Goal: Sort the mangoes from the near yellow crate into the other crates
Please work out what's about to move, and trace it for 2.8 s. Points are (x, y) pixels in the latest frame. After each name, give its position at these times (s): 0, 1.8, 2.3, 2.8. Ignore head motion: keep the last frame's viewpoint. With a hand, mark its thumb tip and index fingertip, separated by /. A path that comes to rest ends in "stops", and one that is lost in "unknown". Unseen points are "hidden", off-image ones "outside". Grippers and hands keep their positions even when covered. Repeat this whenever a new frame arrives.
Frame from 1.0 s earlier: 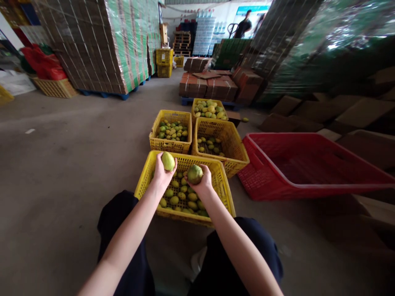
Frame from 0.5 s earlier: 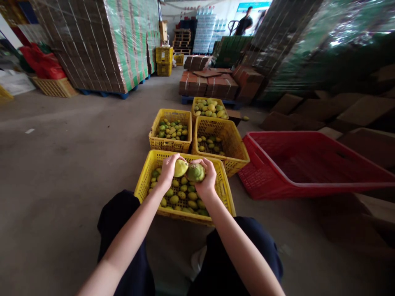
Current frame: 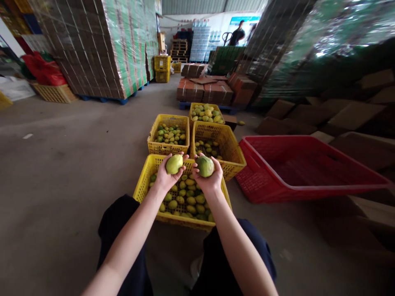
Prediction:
pale yellow-green mango: (174, 164) (176, 136) hidden hidden
dark green mango: (206, 166) (234, 183) (181, 250) (213, 141)
left hand: (172, 155)/(181, 153) (152, 143)/(153, 145) (148, 202)/(151, 195) (152, 201)/(152, 196)
right hand: (208, 157)/(202, 153) (239, 179)/(238, 173) (172, 221)/(174, 218) (232, 153)/(227, 150)

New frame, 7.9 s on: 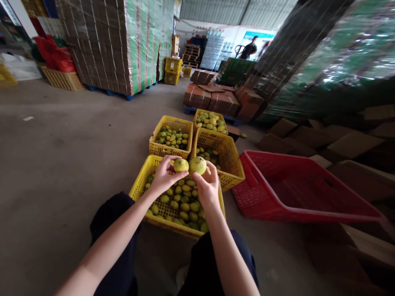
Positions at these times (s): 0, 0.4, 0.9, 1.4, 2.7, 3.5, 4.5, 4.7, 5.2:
large blemished yellow-green mango: (198, 165) (202, 172) (198, 171) (192, 172) (192, 172) (196, 179) (191, 189) (191, 183) (198, 181)
yellow mango: (181, 165) (182, 170) (181, 168) (178, 169) (178, 166) (183, 172) (179, 182) (179, 177) (183, 179)
left hand: (188, 172)/(182, 160) (189, 178)/(186, 163) (188, 174)/(185, 161) (178, 160)/(177, 166) (174, 162)/(174, 163) (181, 167)/(181, 170) (185, 183)/(182, 180) (185, 180)/(182, 177) (187, 186)/(184, 173)
right hand: (195, 173)/(202, 162) (198, 178)/(205, 168) (190, 180)/(201, 165) (193, 171)/(193, 171) (191, 172)/(189, 169) (203, 181)/(198, 180) (189, 186)/(188, 186) (187, 185)/(189, 181) (192, 186)/(198, 177)

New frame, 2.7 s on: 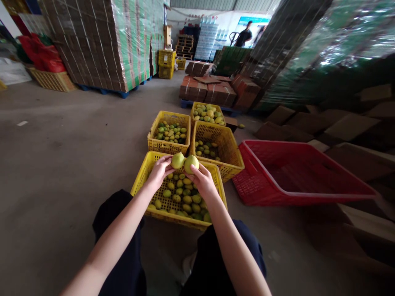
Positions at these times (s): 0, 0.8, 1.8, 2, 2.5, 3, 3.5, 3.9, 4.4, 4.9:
large blemished yellow-green mango: (191, 164) (196, 171) (192, 181) (192, 176) (198, 174) (193, 177) (195, 181) (194, 180) (202, 172) (199, 174)
yellow mango: (178, 160) (183, 166) (179, 176) (179, 171) (183, 173) (179, 168) (174, 169) (175, 170) (184, 169) (186, 164)
left hand: (173, 157)/(173, 158) (181, 160)/(181, 164) (186, 177)/(183, 174) (185, 173)/(182, 171) (188, 179)/(184, 166) (183, 172)/(178, 162) (171, 160)/(179, 161) (171, 164)/(182, 168) (191, 178)/(182, 163) (182, 166)/(181, 160)
right hand: (191, 165)/(189, 162) (203, 173)/(199, 172) (189, 179)/(189, 179) (188, 178)/(190, 174) (192, 179)/(198, 170) (197, 177)/(195, 173) (200, 172)/(188, 175) (198, 171)/(188, 177) (193, 175)/(203, 166) (204, 169)/(202, 171)

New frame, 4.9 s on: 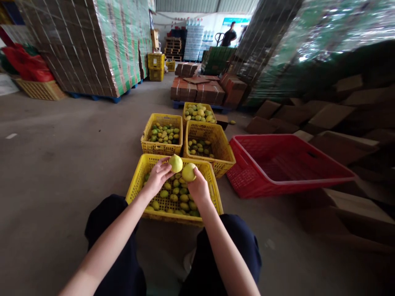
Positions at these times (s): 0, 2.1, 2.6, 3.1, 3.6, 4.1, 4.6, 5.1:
large blemished yellow-green mango: (189, 172) (212, 180) (171, 225) (209, 147) hidden hidden hidden hidden
yellow mango: (176, 164) (162, 134) hidden hidden hidden hidden hidden hidden
glossy light green mango: hidden (165, 194) (165, 194) (165, 194) (165, 194) (165, 194) (168, 186) (215, 179)
left hand: (172, 165)/(171, 160) (143, 146)/(140, 142) (156, 202)/(158, 191) (154, 202)/(154, 193) (150, 212)/(149, 206) (169, 193)/(167, 191) (170, 191)/(167, 185) (177, 157)/(176, 161)
right hand: (193, 167)/(192, 169) (215, 174)/(212, 172) (167, 213)/(170, 210) (213, 153)/(213, 153) (214, 168)/(212, 164) (220, 167)/(218, 163) (233, 173)/(234, 170) (218, 166)/(211, 169)

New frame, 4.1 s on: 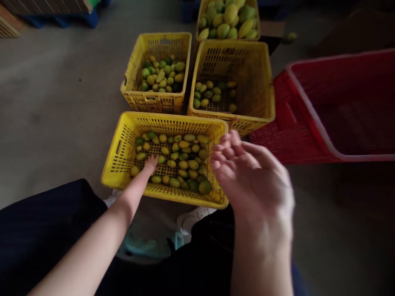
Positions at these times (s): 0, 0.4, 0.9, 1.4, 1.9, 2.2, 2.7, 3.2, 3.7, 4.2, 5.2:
glossy light green mango: (162, 160) (165, 151) (217, 176) (247, 172) (253, 171) (249, 167) (177, 179) (129, 176) (132, 174) (147, 162) (183, 186)
small green-yellow mango: hidden hidden hidden hidden hidden (155, 141) (115, 125) (113, 170) (115, 161) (115, 159) (142, 170)
left hand: (165, 159)/(163, 156) (166, 157)/(163, 150) (157, 119)/(162, 123) (147, 151)/(146, 148) (157, 149)/(155, 150) (159, 137)/(161, 140) (100, 108)/(121, 113) (121, 197)/(116, 160) (126, 175)/(119, 153) (122, 171)/(120, 152) (129, 171)/(152, 149)
right hand: (237, 143)/(236, 132) (268, 154)/(273, 147) (229, 146)/(211, 150) (256, 149)/(242, 151) (264, 151)/(252, 152) (264, 144)/(247, 145) (152, 177)/(184, 143) (123, 183)/(130, 153) (135, 173)/(133, 160) (139, 167)/(155, 144) (184, 185)/(186, 163)

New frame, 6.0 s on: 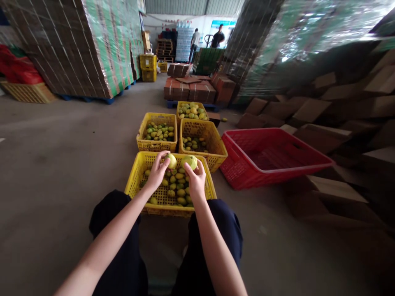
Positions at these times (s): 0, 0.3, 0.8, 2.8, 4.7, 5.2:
glossy light green mango: (189, 163) (187, 163) (187, 163) (189, 169) stops
small green-yellow mango: (171, 161) (173, 161) (173, 158) (180, 165) (175, 170) (176, 168)
left hand: (171, 159)/(170, 154) (176, 164)/(171, 155) (171, 159)/(168, 155) (178, 155)/(180, 161) (173, 156)/(177, 165) (173, 154)/(182, 163)
right hand: (185, 163)/(189, 159) (180, 166)/(189, 156) (182, 167)/(191, 159) (194, 162)/(190, 164) (190, 162)/(184, 175) (197, 160)/(185, 174)

